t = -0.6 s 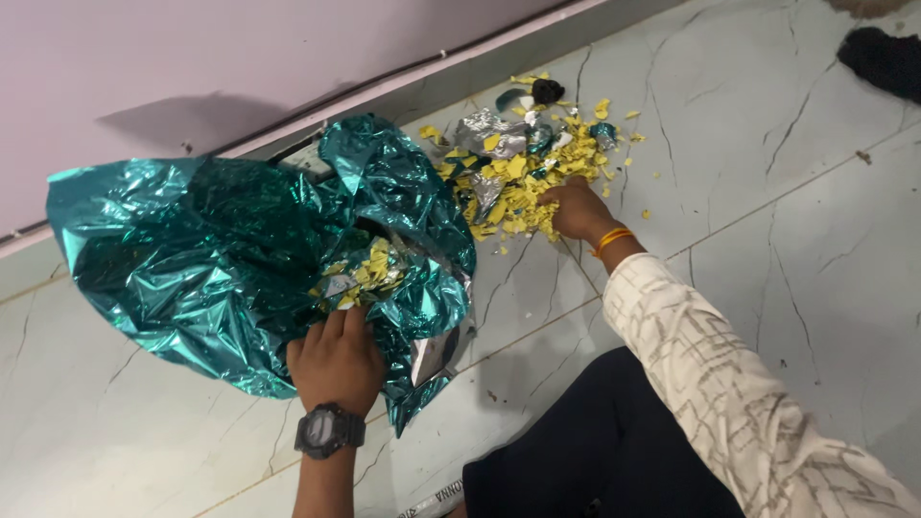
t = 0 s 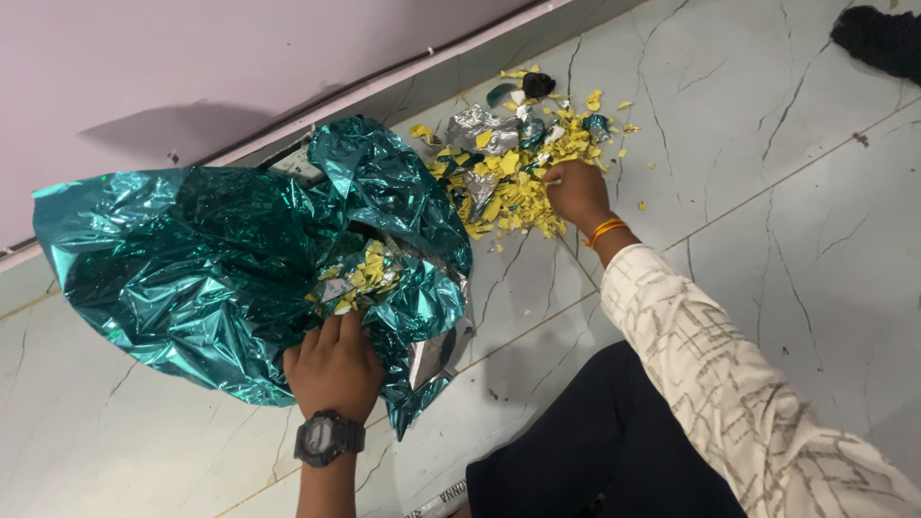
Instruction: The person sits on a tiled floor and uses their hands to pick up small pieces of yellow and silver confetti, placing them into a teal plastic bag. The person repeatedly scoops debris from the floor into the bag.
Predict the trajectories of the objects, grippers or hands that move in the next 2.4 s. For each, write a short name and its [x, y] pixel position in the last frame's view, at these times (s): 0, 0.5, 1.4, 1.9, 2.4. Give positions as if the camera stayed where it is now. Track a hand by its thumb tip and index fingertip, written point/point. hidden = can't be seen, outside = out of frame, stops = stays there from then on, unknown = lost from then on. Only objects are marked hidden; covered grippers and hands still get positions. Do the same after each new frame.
pinch of yellow confetti: [551, 180] [373, 260] stops
pinch of yellow confetti: hidden hidden hidden [556, 205] [539, 181]
right hand: [552, 187]/[545, 181] [521, 170]/[504, 162] [567, 170]/[555, 167] [554, 212]/[560, 206] [531, 187]/[536, 186]

